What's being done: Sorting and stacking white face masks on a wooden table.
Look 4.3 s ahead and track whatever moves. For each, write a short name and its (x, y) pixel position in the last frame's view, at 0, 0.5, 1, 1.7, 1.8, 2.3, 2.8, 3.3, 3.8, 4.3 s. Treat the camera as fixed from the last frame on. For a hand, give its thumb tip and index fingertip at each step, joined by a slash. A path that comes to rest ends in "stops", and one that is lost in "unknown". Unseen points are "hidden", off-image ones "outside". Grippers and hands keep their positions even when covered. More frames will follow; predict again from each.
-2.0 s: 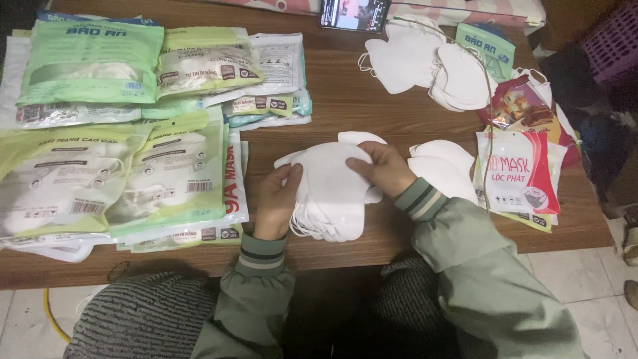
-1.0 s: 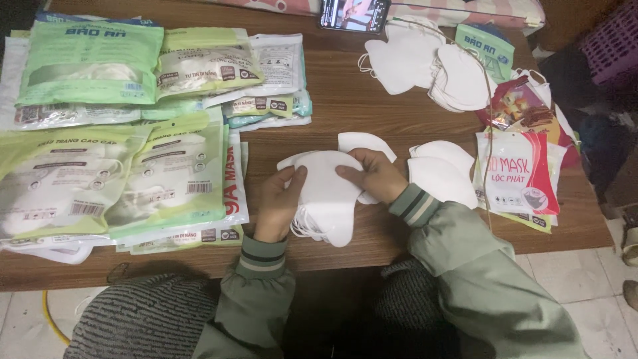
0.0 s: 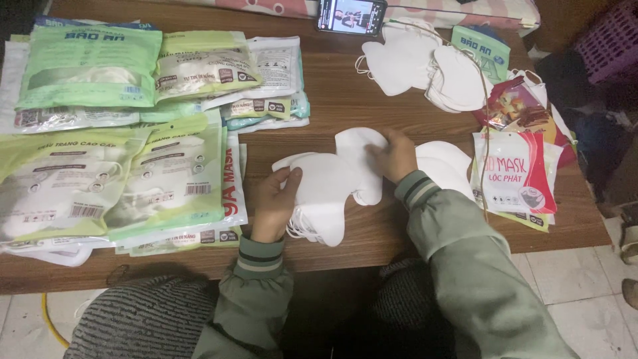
white face mask: (362, 163) (359, 162) (339, 188) (327, 190) (326, 190) (323, 193) (325, 195) (324, 192) hidden hidden
white face mask: hidden hidden (358, 153) (358, 153) (358, 153) (358, 153) (359, 163) (379, 159) (332, 183) (324, 193)
left hand: (296, 169)/(302, 171) (294, 168)/(300, 169) (296, 166)/(302, 169) (302, 166)/(307, 170) (299, 166)/(306, 169) (298, 170)/(302, 171) (300, 171)/(303, 174) (302, 163)/(306, 161) (293, 166)/(300, 166) (303, 167)/(299, 156)
right hand: (368, 145)/(376, 134) (369, 147)/(371, 140) (341, 162)/(345, 157) (333, 165)/(334, 164) (333, 167)/(334, 167) (356, 163)/(375, 132) (360, 163)/(367, 148) (374, 150)/(383, 112) (340, 168)/(347, 143) (326, 179)/(338, 149)

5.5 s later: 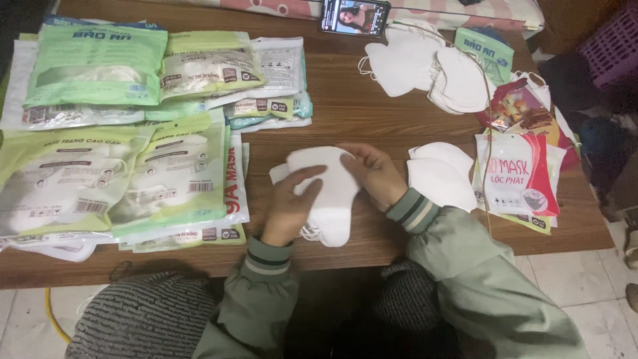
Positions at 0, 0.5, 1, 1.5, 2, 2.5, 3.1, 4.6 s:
stack of white face masks: (323, 194) (293, 176) (294, 176) (297, 176) (310, 188) (309, 188) (310, 200) (309, 192)
white face mask: (325, 190) (293, 172) (296, 172) (298, 173) (313, 184) (312, 186) hidden hidden
small bunch of white face masks: hidden (320, 208) (320, 224) (354, 168) (360, 176) stops
white face mask: hidden hidden hidden hidden (360, 169) (362, 167) (333, 189) (313, 186)
left hand: (322, 183)/(325, 168) (279, 168)/(271, 152) (276, 166)/(272, 154) (287, 169)/(284, 156) (303, 169)/(305, 163) (303, 170)/(305, 165) (316, 168)/(308, 171) (296, 164)/(299, 170)
right hand: (340, 156)/(337, 146) (305, 220)/(302, 211) (299, 202)/(294, 183) (338, 192)/(333, 168) (356, 170)/(373, 129) (370, 150)/(376, 136) (336, 162)/(337, 157) (371, 139)/(374, 133)

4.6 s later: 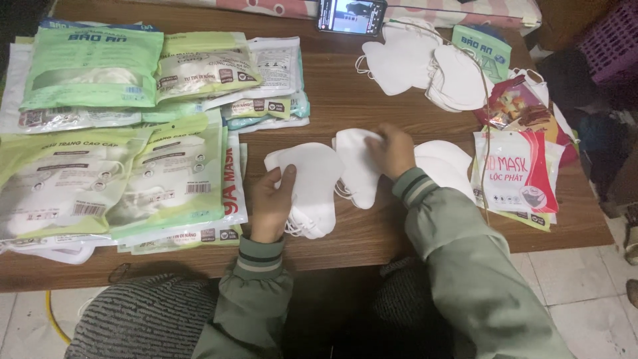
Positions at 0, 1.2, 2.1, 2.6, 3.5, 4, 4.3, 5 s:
white face mask: (359, 166) (338, 192) (335, 195) (320, 186) (323, 186) (321, 186) (315, 184) hidden
white face mask: hidden (345, 144) (345, 144) (345, 144) (345, 144) (362, 164) (376, 145) (330, 185)
left hand: (295, 164)/(298, 170) (305, 167)/(314, 174) (312, 172)/(321, 179) (297, 167)/(304, 173) (299, 169)/(308, 174) (299, 169)/(307, 173) (292, 166)/(302, 173) (301, 162)/(314, 171)
right hand: (369, 138)/(373, 132) (345, 159)/(345, 155) (338, 161)/(340, 158) (351, 162)/(364, 136) (350, 171)/(369, 129) (362, 145)/(368, 137) (385, 125)/(389, 119) (336, 159)/(338, 152)

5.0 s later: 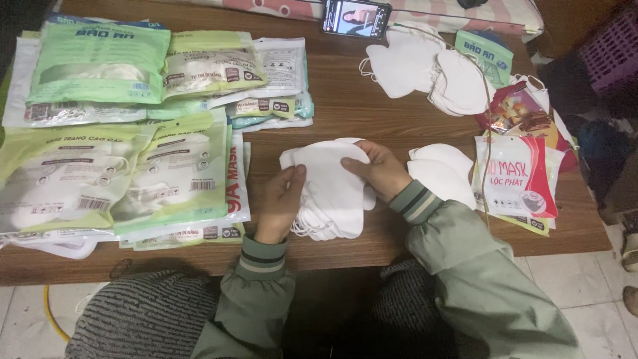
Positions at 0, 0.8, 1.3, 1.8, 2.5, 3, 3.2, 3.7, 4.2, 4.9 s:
white face mask: (334, 186) (321, 184) (322, 185) (321, 186) (315, 182) (309, 184) (316, 186) hidden hidden hidden
white face mask: (352, 145) (352, 145) (352, 145) (366, 165) (368, 154) (381, 163) hidden (321, 203) (327, 205) (318, 191)
left hand: (304, 162)/(317, 172) (299, 167)/(307, 175) (297, 167)/(304, 173) (296, 165)/(305, 172) (291, 167)/(297, 173) (291, 170)/(295, 175) (298, 169)/(304, 174) (307, 170)/(317, 175) (308, 165)/(324, 176) (300, 168)/(308, 173)
right hand: (339, 160)/(341, 153) (355, 160)/(363, 146) (353, 166)/(373, 132) (366, 153)/(372, 144) (387, 130)/(395, 122) (407, 127)/(409, 121) (393, 136)/(391, 130) (345, 163)/(349, 159) (337, 168)/(340, 164) (361, 154)/(362, 149)

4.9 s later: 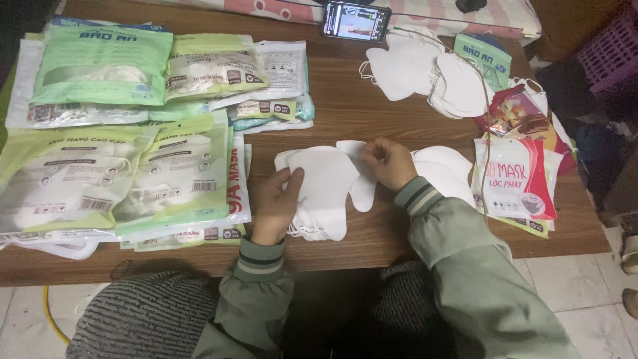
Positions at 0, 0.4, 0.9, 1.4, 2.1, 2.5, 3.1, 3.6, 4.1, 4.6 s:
stack of white face masks: (319, 195) (319, 196) (319, 196) (317, 193) (317, 197) (322, 196) (327, 200) (335, 204) (316, 183) (310, 177)
white face mask: (360, 174) (360, 174) (359, 171) (381, 141) (335, 189) (335, 190) (335, 195) (340, 200) (318, 178) (311, 174)
left hand: (302, 169)/(309, 174) (300, 167)/(309, 173) (305, 167)/(311, 174) (300, 168)/(307, 174) (311, 166)/(313, 172) (308, 165)/(316, 171) (316, 174)/(319, 176) (327, 179)/(322, 177) (283, 161)/(289, 156) (276, 171)/(274, 149)
right hand: (362, 155)/(363, 151) (358, 170)/(372, 140) (361, 169)/(369, 148) (381, 141)/(395, 118) (340, 180)/(343, 156) (336, 173)/(340, 155) (350, 158)/(355, 139) (395, 146)/(402, 139) (345, 174)/(351, 163) (337, 199)/(349, 199)

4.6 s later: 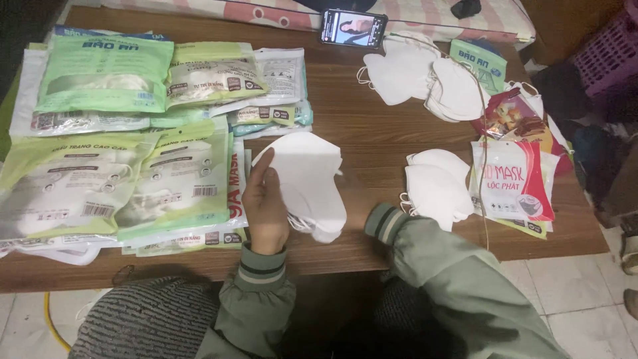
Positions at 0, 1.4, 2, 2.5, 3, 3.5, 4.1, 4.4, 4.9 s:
stack of white face masks: (307, 181) (312, 192) (312, 203) (314, 202) (313, 202) (313, 202) (312, 200) (314, 204) (316, 208)
white face mask: (308, 177) (313, 190) (310, 200) hidden hidden hidden hidden hidden hidden
small bunch of white face masks: (328, 223) (364, 183) (364, 189) stops
white face mask: hidden (363, 175) (350, 187) (321, 197) (319, 197) (319, 196) (317, 194) (319, 202) hidden
white face mask: hidden hidden hidden (361, 178) (361, 178) (362, 177) (371, 158) (347, 177) (338, 197)
left hand: (273, 175)/(271, 153) (303, 177)/(297, 163) (301, 174)/(305, 165) (298, 171)/(302, 170) (292, 171)/(298, 173) (293, 171)/(299, 170) (290, 170)/(294, 171) (297, 170)/(301, 170) (300, 168)/(308, 170)
right hand: (335, 202)/(346, 202) (366, 155)/(371, 141) (355, 157)/(356, 155) (354, 158)/(352, 155) (355, 174)/(371, 142) (358, 174)/(372, 152) (385, 137)/(390, 133) (351, 163)/(353, 159) (339, 166)/(342, 163)

